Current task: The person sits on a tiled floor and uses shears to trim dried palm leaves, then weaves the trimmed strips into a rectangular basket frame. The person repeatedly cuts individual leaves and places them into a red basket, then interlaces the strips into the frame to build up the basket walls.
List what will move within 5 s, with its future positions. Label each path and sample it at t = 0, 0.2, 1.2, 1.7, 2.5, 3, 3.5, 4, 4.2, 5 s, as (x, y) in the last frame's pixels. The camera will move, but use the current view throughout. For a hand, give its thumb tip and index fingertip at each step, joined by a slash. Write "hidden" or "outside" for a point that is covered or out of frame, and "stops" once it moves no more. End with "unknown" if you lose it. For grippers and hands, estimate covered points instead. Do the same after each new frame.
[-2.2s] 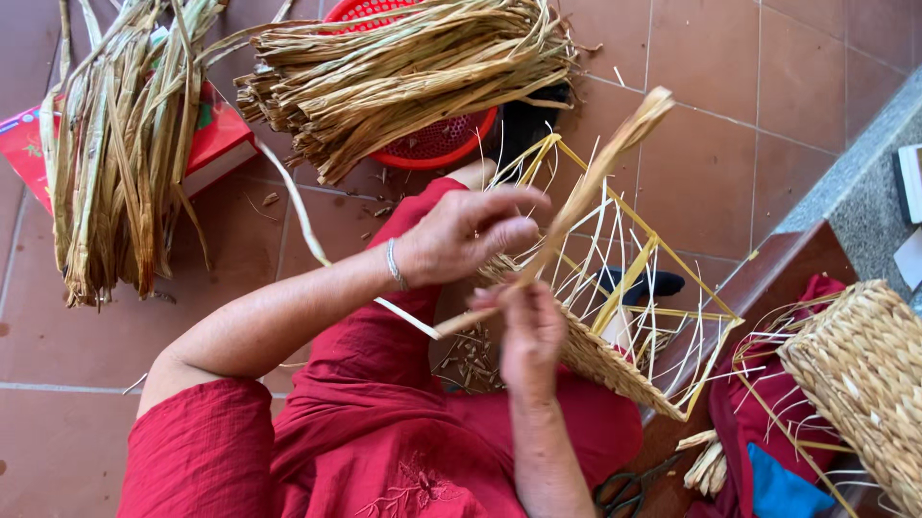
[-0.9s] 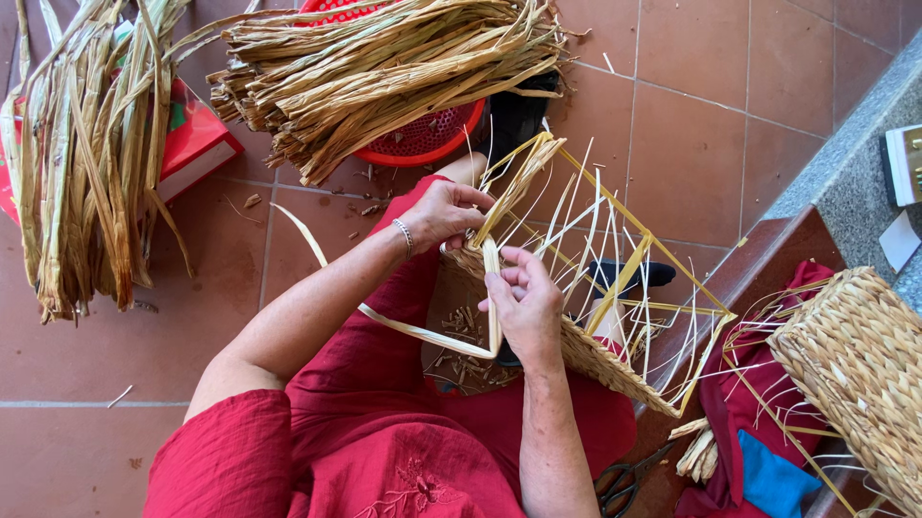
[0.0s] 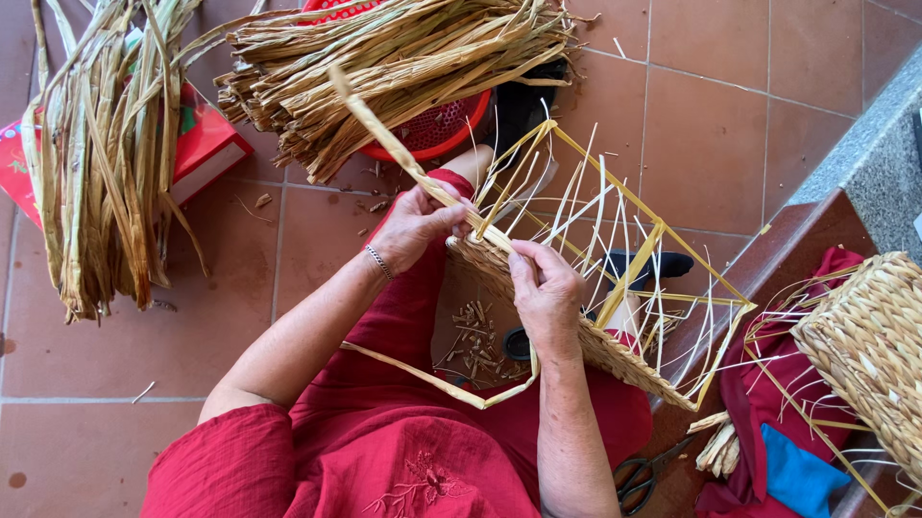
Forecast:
partly woven rectangular basket frame: (598, 270) (600, 270) (611, 276) stops
long pale dried leaf strip: (530, 324) (530, 326) (512, 350) (513, 350) (490, 391) (530, 361) (585, 350) (566, 393) (566, 388) (522, 345)
left hand: (458, 208)/(462, 198) (447, 206)/(447, 203) (499, 259)/(514, 246) (487, 250)/(484, 241) (521, 245)/(500, 249) (512, 261)/(527, 248) (512, 285)/(515, 272) (522, 302)/(506, 276) (534, 266)/(525, 262) (518, 251)/(520, 231)
right hand: (512, 256)/(514, 245) (501, 258)/(504, 247) (511, 272)/(511, 259) (521, 272)/(543, 284) (504, 319)/(519, 315) (564, 309)/(567, 279) (570, 292)/(593, 290) (576, 302)/(584, 309) (580, 307)/(578, 310) (524, 310)/(536, 322)

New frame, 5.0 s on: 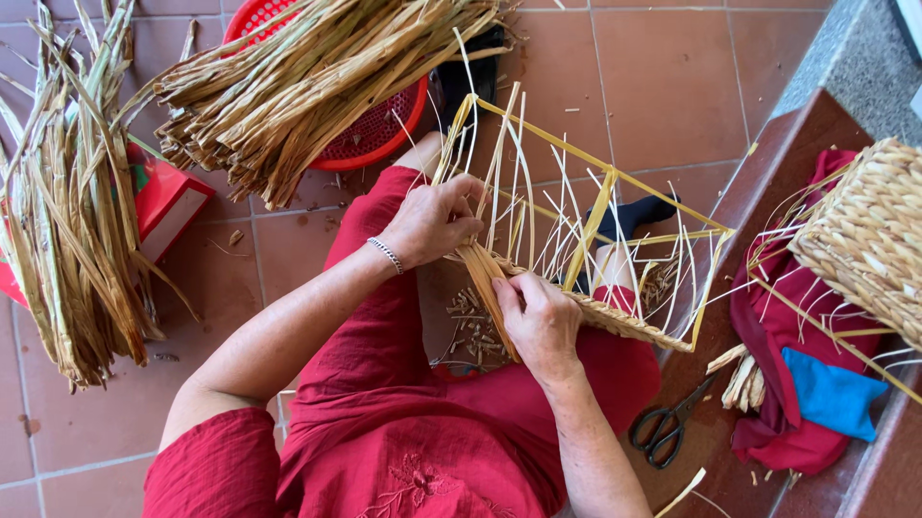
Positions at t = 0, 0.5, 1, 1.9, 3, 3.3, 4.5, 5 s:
long pale dried leaf strip: (501, 317) (505, 311) (509, 315) (519, 287) (499, 287) (508, 286) (556, 333) (521, 299)
left hand: (478, 225)/(475, 204) (478, 205)/(472, 175) (489, 245)/(495, 240) (461, 273)/(496, 246) (492, 237)/(486, 231) (507, 225)/(513, 197) (516, 281)/(509, 261) (501, 267)/(499, 258)
right hand: (496, 282)/(511, 291) (492, 231)/(497, 233) (516, 264)/(524, 261) (535, 289)/(541, 283) (505, 279)/(525, 292) (519, 291)/(534, 287) (567, 288)/(577, 284) (522, 274)/(546, 282)

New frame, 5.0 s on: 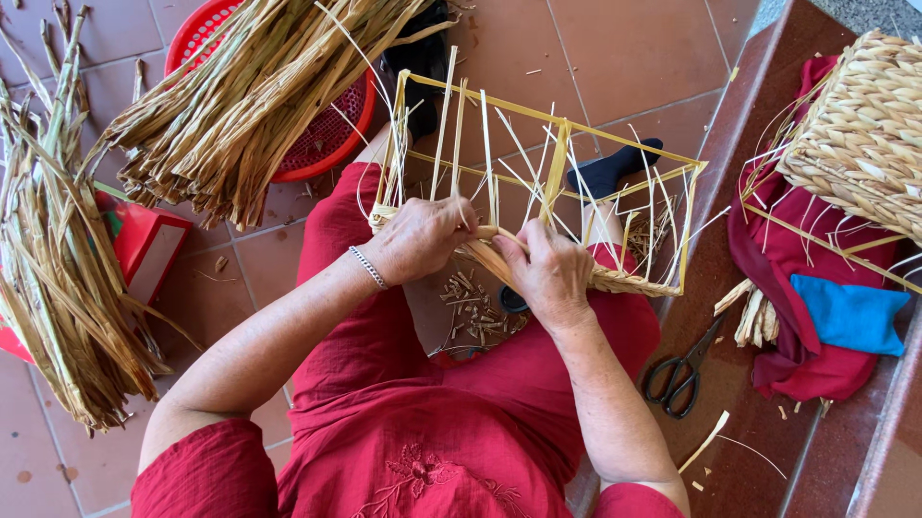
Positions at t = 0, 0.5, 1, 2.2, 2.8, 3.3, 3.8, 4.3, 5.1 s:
long pale dried leaf strip: (497, 265) (503, 283) (540, 267) (532, 257) (527, 275) (516, 299) (549, 306) (703, 307) (613, 300)
left hand: (471, 236)/(465, 227) (474, 221)/(479, 182) (473, 259)/(501, 226) (494, 249)/(495, 238) (493, 236)/(496, 204) (509, 234)/(499, 233) (512, 246)/(514, 241) (511, 281)/(521, 252) (507, 231)/(505, 222)
right hand: (496, 240)/(521, 244) (511, 295)/(534, 272) (541, 278)/(564, 255) (522, 247)/(550, 235) (526, 276)/(551, 273) (514, 308)/(526, 301) (530, 278)/(562, 241) (565, 245)/(581, 248) (533, 258)/(550, 263)

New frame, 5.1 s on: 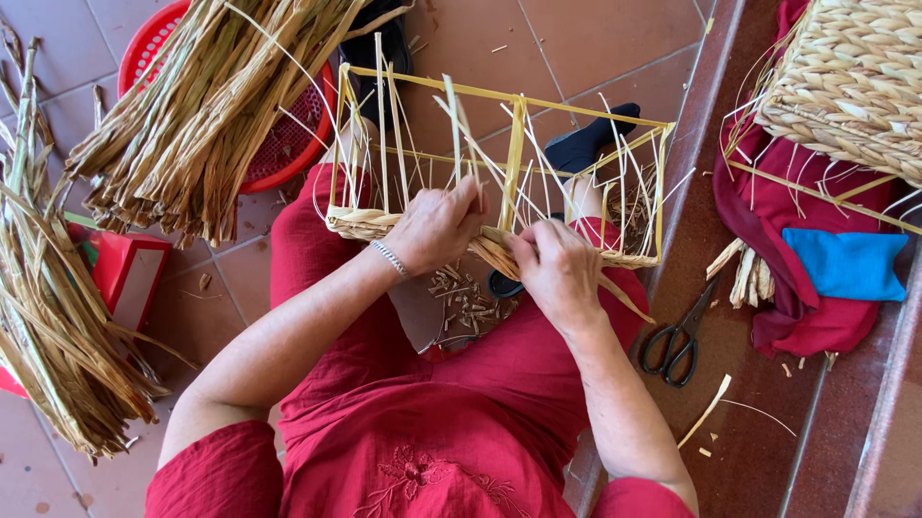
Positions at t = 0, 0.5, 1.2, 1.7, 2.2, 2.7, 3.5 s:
long pale dried leaf strip: (591, 275) (561, 267) (586, 269) (528, 246) (521, 246) (512, 243) (522, 261)
left hand: (477, 216)/(474, 206) (481, 226)/(494, 183) (499, 235)/(490, 218) (493, 202)/(483, 196) (491, 224)/(494, 190) (472, 242)/(480, 225) (481, 255)/(504, 224)
right hand: (506, 240)/(524, 244) (522, 290)/(538, 264) (518, 235)/(526, 217) (512, 222)/(516, 218) (505, 219)/(509, 216) (511, 223)/(529, 231) (519, 258)/(528, 244)

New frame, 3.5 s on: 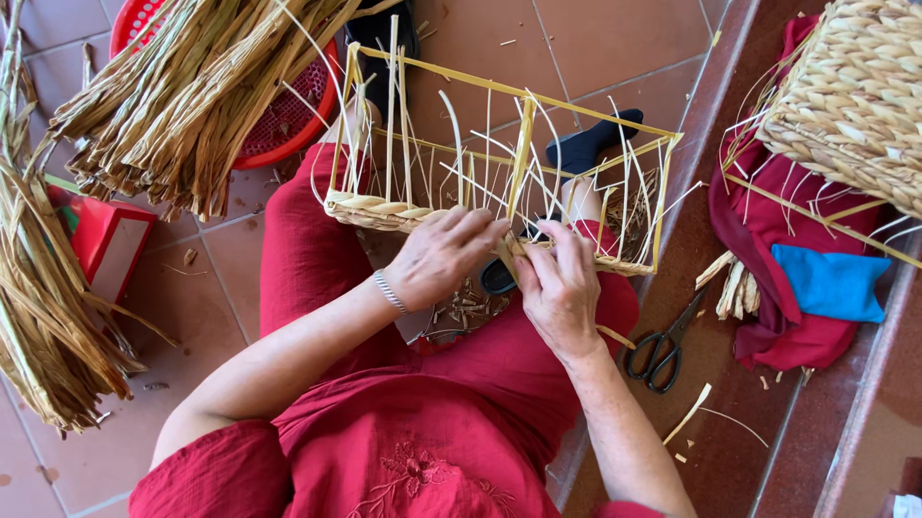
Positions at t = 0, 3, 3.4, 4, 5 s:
partly woven rectangular basket frame: (504, 165) hidden (498, 138) (490, 167) (527, 176)
long pale dried leaf strip: (519, 262) hidden (567, 189) (542, 283) (588, 301)
long yellowish dried leaf strip: hidden outside outside (294, 253) (728, 335)
left hand: (479, 252)/(504, 224) (51, 361)/(63, 362) (85, 316)/(88, 290) (421, 220)/(429, 201) (497, 251)/(507, 231)

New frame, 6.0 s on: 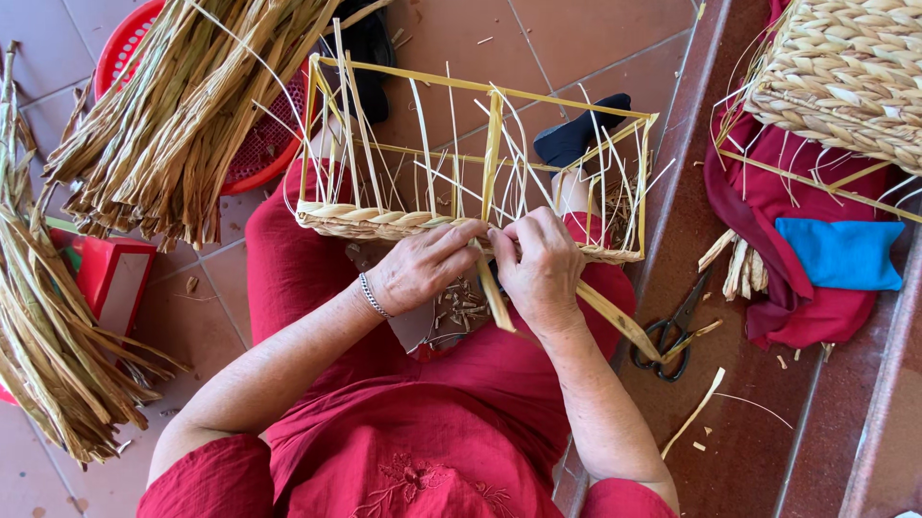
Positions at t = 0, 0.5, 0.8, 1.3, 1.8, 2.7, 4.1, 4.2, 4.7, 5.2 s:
partly woven rectangular basket frame: (478, 167) (476, 168) (476, 169) (476, 171) (480, 173) (473, 175) (491, 154) (494, 143) (522, 149) (523, 138)
long pale dried leaf strip: (494, 295) (562, 312) (679, 272) (698, 231) (646, 257) (530, 252) hidden hidden hidden hidden
long yellowish dried leaf strip: (608, 311) (550, 256) (565, 264) (594, 311) (602, 318) (580, 334) (556, 286) stops
left hand: (460, 270)/(472, 251) (491, 238)/(493, 230) (499, 235)/(511, 224) (522, 257)/(503, 237) (508, 237)/(506, 227) (507, 232)/(515, 219) (313, 201)/(314, 183) (183, 215)/(183, 201) (110, 347)/(119, 342) (199, 336)/(168, 320)
right hand: (494, 233)/(509, 240) (540, 278)/(551, 258) (570, 224)/(579, 214) (567, 204)/(576, 200) (560, 250)/(570, 235) (538, 243)/(540, 234) (572, 210)/(569, 211) (580, 195)/(587, 202) (615, 177)/(612, 181) (600, 172)/(610, 161)

